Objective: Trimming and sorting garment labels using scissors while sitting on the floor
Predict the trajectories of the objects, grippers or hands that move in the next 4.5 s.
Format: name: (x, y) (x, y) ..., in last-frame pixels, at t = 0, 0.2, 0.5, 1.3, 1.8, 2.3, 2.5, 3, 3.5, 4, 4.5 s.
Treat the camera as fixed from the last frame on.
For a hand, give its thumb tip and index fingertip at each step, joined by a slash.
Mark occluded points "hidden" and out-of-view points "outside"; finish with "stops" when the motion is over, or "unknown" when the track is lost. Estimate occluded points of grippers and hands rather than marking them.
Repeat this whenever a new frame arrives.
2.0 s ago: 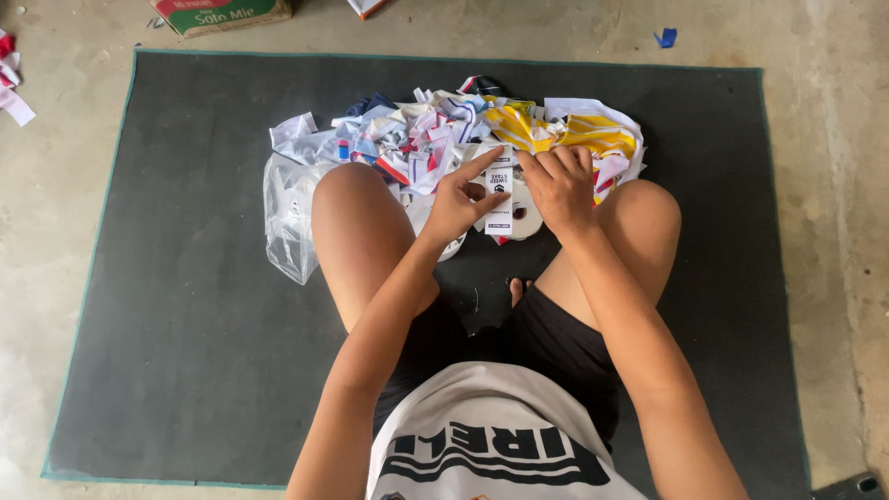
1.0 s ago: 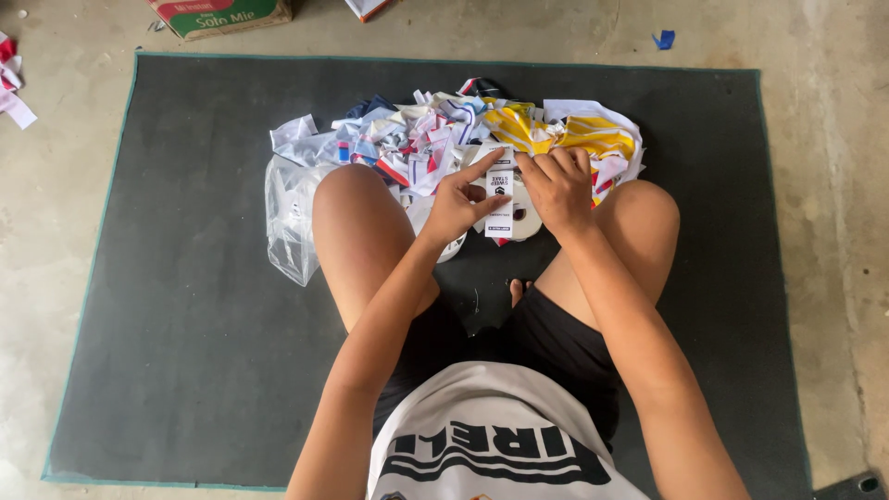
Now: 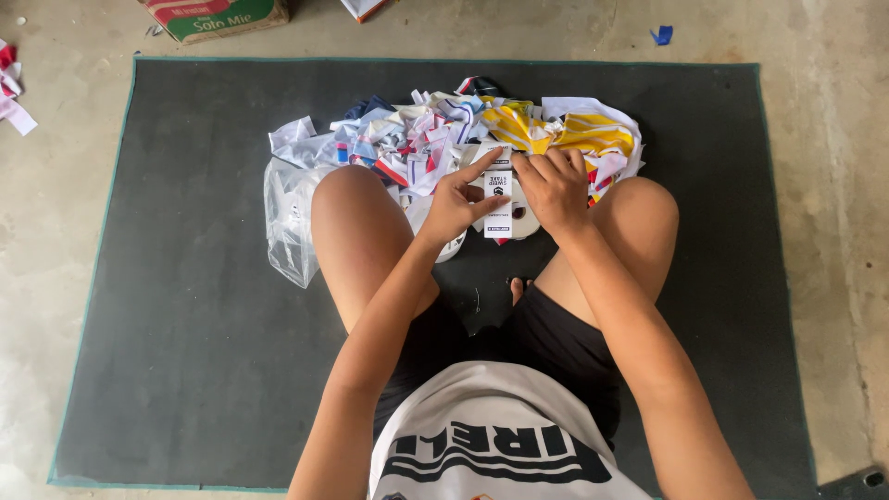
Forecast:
small thread snips: (515, 169) (516, 169) (516, 171) (515, 171) (541, 149) (578, 151) (608, 146) (605, 147) (582, 261) (602, 301) (540, 266)
white printed label strip: (497, 192) (498, 191) (497, 193) (498, 193) (491, 152) (506, 158) (513, 161) (507, 156) (500, 235) (514, 265) (481, 263)
cut white garment label: hidden hidden hidden hidden (495, 206) (482, 192) hidden hidden hidden hidden hidden
left hand: (505, 199)/(499, 149) (503, 200)/(497, 151) (502, 201)/(496, 154) (505, 202)/(499, 150) (503, 198)/(493, 143) (494, 203)/(496, 162) (462, 194)/(465, 168) (450, 230)/(436, 208) (446, 156)/(464, 170) (466, 183)/(475, 192) (462, 201)/(452, 198)
right hand: (519, 161)/(516, 161) (520, 161)/(516, 161) (521, 160)/(516, 161) (517, 161)/(516, 165) (530, 161)/(533, 137) (543, 157)/(532, 145) (570, 140)/(564, 137) (567, 140)/(556, 138) (557, 293)/(524, 288) (586, 344)/(554, 342) (517, 283)/(509, 272)

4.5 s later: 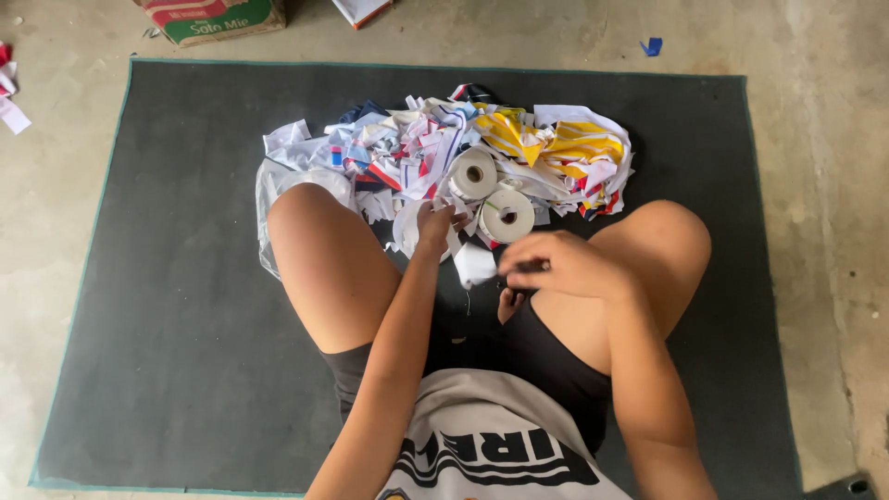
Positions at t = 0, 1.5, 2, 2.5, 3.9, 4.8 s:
small thread snips: (531, 265) (581, 191) (608, 117) (614, 125) (613, 128) (577, 129)
white printed label strip: (474, 264) (527, 106) (523, 131) (525, 159) (527, 177) (508, 165)
left hand: (457, 204)/(447, 201) (557, 39)/outside (520, 125)/(504, 41) (524, 172)/(533, 87) (533, 193)/(562, 147) (520, 152)/(534, 108)
right hand: (508, 283)/(500, 272) (534, 199)/(512, 179) (560, 120)/(537, 106) (567, 129)/(549, 109) (571, 135)/(557, 115) (542, 142)/(560, 113)

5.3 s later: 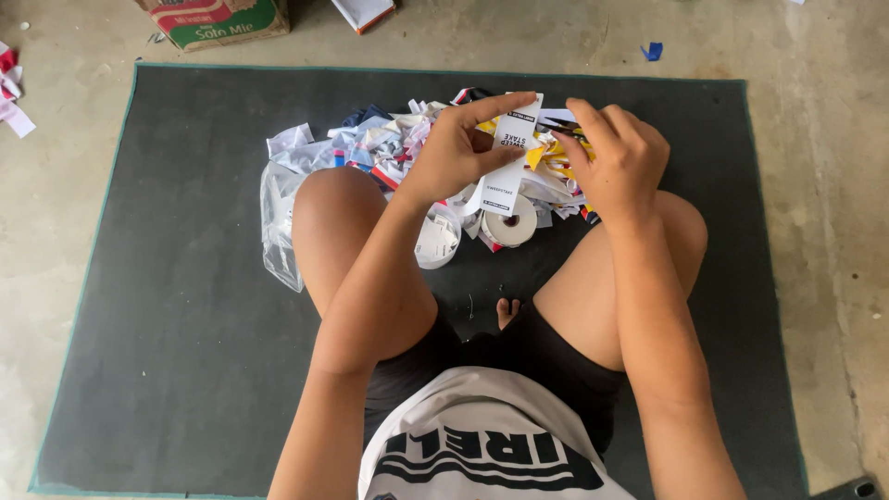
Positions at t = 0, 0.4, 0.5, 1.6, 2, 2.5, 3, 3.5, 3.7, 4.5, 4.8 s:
small thread snips: (567, 129) (552, 136) (550, 136) (544, 138) stops
right hand: (556, 123)/(572, 105) (540, 130)/(558, 104) (538, 132)/(557, 113) (541, 142)/(551, 113) (540, 143)/(551, 116) (541, 141)/(550, 118) (550, 134)/(553, 120) (548, 133)/(550, 122) (550, 135)/(551, 122) (563, 142)/(553, 127) (562, 142)/(554, 126)

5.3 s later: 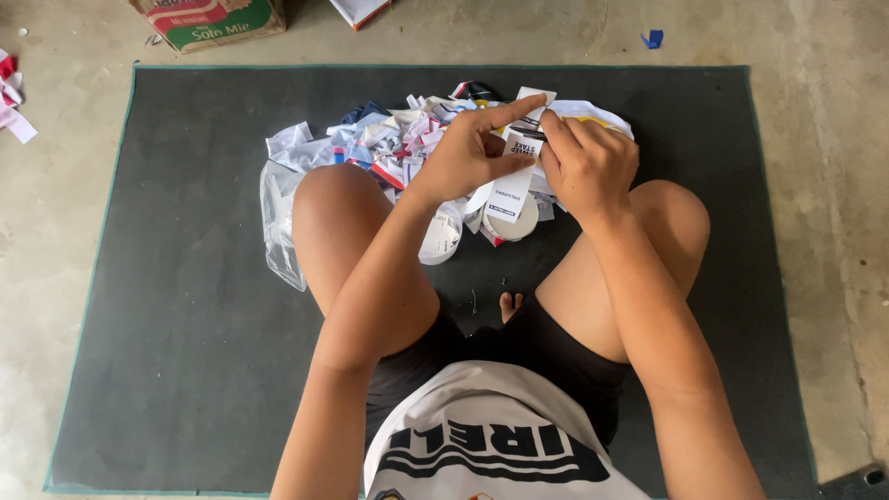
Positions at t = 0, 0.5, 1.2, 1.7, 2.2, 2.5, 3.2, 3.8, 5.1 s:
small thread snips: (532, 133) (580, 118) (567, 122) (581, 100) (602, 99) (615, 103) (613, 111) (561, 165) (527, 199)
white printed label strip: (520, 154) (526, 100) (535, 104) (522, 153) (537, 151) (529, 166) (538, 169) (529, 159) (496, 144)
cut white garment label: hidden (508, 172) (510, 179) (482, 174) hidden hidden hidden hidden hidden
left hand: (532, 162)/(546, 100) (524, 157)/(539, 91) (529, 162)/(549, 106) (493, 146)/(502, 101) (459, 151)/(453, 149) (415, 200)/(408, 202) (425, 184)/(408, 176) (498, 154)/(519, 115) (500, 159)/(491, 94)
right hand: (563, 131)/(546, 119) (555, 124)/(553, 114) (555, 131)/(541, 113) (569, 99)/(555, 91) (587, 100)/(576, 94) (600, 108)/(588, 104) (600, 110)/(593, 101) (537, 183)/(533, 169) (513, 222)/(507, 199)

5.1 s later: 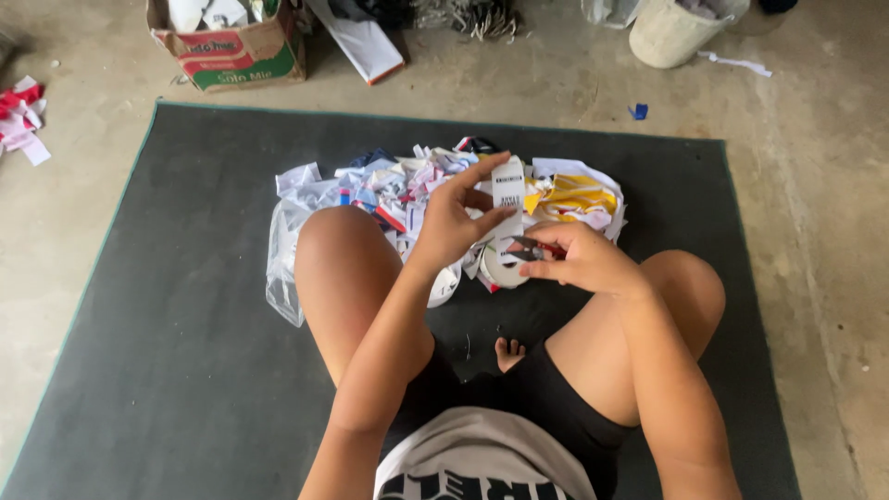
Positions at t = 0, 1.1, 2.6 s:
small thread snips: (533, 250) (585, 206) (558, 200)
left hand: (511, 213)/(506, 154) (515, 222)/(515, 159) (522, 222)/(524, 174)
right hand: (520, 271)/(514, 249) (561, 211)/(570, 188) (546, 201)/(554, 184)

